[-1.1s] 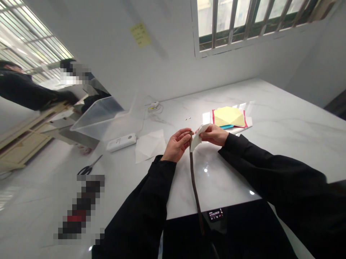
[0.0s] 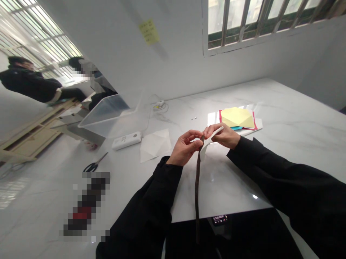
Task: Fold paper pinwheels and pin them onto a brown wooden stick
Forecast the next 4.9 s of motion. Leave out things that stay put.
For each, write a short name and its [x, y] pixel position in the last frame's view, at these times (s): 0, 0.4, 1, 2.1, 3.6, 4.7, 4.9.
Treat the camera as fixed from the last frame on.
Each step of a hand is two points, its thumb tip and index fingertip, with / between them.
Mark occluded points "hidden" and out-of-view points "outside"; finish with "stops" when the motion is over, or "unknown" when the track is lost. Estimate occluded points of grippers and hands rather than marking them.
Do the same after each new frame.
white folded pinwheel paper: [208, 142] [205, 141] [199, 137] [183, 129] [191, 119] stops
brown wooden stick: [197, 189] [197, 191] [193, 191] [213, 168] [213, 162] stops
small metal pin: hidden hidden hidden [184, 129] [191, 119] stops
left hand: [205, 142]/[202, 138] [201, 139]/[201, 136] [203, 140]/[202, 133] [181, 127]/[182, 126] [204, 139]/[198, 135] stops
right hand: [207, 141]/[207, 138] [205, 140]/[202, 136] [201, 139]/[198, 133] [199, 156]/[198, 161] [208, 119]/[206, 136] [212, 114]/[206, 118] [211, 113]/[205, 123]

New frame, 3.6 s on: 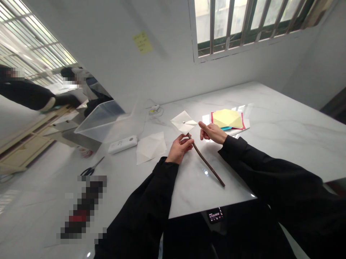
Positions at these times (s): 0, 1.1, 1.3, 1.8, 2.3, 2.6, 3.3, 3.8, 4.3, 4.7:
white folded pinwheel paper: [184, 122] [185, 123] [184, 123] [188, 123] [190, 124] [187, 124] [193, 125] [195, 126] [190, 125] [195, 127]
brown wooden stick: [206, 161] [207, 161] [207, 161] [206, 165] [206, 167] [205, 164] [205, 169] [203, 172] [203, 167] [203, 172]
small metal pin: [184, 122] [185, 123] [185, 123] [189, 124] [190, 124] [188, 124] [194, 125] [195, 126] [191, 125] [195, 127]
left hand: [196, 140]/[191, 137] [198, 141]/[192, 138] [198, 141]/[192, 138] [199, 143]/[195, 139] [199, 144]/[196, 139] [198, 142]/[194, 139] [200, 145]/[197, 141] [200, 147]/[198, 142] [198, 143]/[194, 140] [200, 146]/[198, 143]
right hand: [199, 121]/[199, 137] [203, 117]/[198, 120] [202, 116]/[197, 125] [203, 116]/[200, 118] [203, 119]/[204, 131] [200, 120]/[204, 135] [203, 120]/[202, 115] [207, 116]/[212, 131] [203, 119]/[207, 134] [205, 119]/[203, 115]

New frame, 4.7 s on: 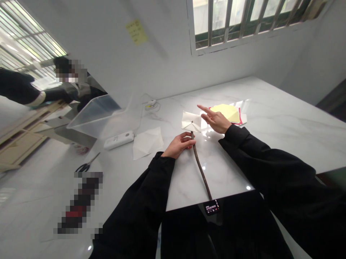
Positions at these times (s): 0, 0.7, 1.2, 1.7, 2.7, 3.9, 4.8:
white folded pinwheel paper: [191, 122] [170, 117] [172, 119] [173, 124] [184, 130] [190, 127] [187, 131]
brown wooden stick: [200, 167] [199, 147] [199, 147] [200, 154] [210, 170] [200, 169] [200, 169]
small metal pin: [192, 122] [171, 117] [173, 119] [174, 124] [184, 130] [190, 128] [188, 132]
left hand: [197, 141]/[194, 138] [187, 131]/[182, 131] [180, 129]/[178, 128] [173, 125]/[170, 123] [183, 128]/[184, 126] [178, 124]/[179, 122] [188, 132]/[186, 128]
right hand: [202, 114]/[200, 110] [193, 131]/[195, 138] [191, 147]/[192, 151] [194, 157]/[199, 156] [189, 129]/[189, 129] [193, 125]/[195, 125] [192, 126]/[193, 117]

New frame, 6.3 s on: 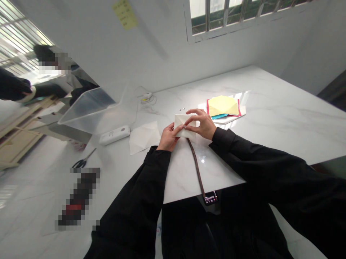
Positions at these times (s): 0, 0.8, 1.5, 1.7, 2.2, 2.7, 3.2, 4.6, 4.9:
white folded pinwheel paper: [184, 125] [183, 126] [168, 122] [168, 122] [168, 122] [180, 122] [181, 121] [189, 118] [188, 117]
small metal pin: [184, 127] [184, 128] [190, 121] [186, 117] [182, 113] hidden hidden [182, 111] [182, 111]
left hand: [185, 126]/[184, 122] [185, 125]/[182, 122] [168, 122]/[164, 121] [168, 122]/[164, 121] [168, 121]/[165, 121] [175, 120]/[174, 118] [181, 126]/[169, 114] [187, 126]/[182, 119] [182, 124]/[176, 118]
right hand: [185, 127]/[185, 126] [184, 128]/[186, 127] [193, 123]/[191, 123] [190, 119]/[188, 119] [184, 114]/[183, 114] [188, 123]/[189, 120] [187, 124]/[190, 123] [197, 119]/[197, 104] [199, 115]/[197, 104]

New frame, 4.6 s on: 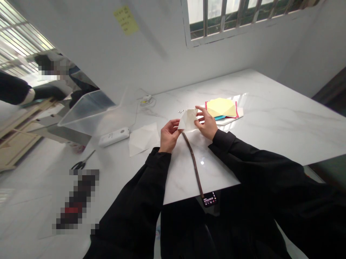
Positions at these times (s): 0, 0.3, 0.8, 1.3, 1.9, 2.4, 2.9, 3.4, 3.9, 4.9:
white folded pinwheel paper: [188, 120] [187, 119] [185, 125] [181, 123] [188, 121] [183, 119] [183, 119] [183, 119] [183, 119] [182, 122]
left hand: [186, 128]/[181, 121] [181, 126]/[176, 120] [176, 123]/[173, 118] [170, 122]/[168, 121] [180, 127]/[178, 121] [176, 126]/[172, 118] stops
right hand: [196, 121]/[196, 107] [198, 117]/[196, 106] [189, 120]/[188, 120] [188, 122]/[191, 117] [194, 115]/[201, 114] [194, 118]/[200, 114] [195, 121]/[190, 115] [195, 121]/[190, 114] [195, 121]/[190, 120] [192, 118]/[191, 112]

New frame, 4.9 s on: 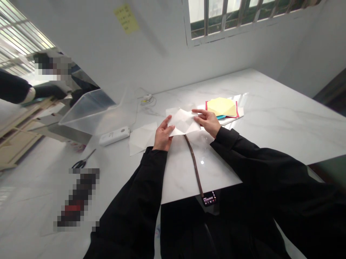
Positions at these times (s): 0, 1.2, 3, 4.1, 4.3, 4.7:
white folded pinwheel paper: [183, 122] [140, 135] stops
left hand: [176, 126]/[172, 116] [150, 142]/[148, 133] [175, 125]/[178, 121] stops
right hand: [192, 118]/[191, 112] [194, 117]/[193, 109] [214, 108]/[216, 106] [209, 117]/[210, 113] [212, 114]/[212, 115] [209, 119]/[210, 114]

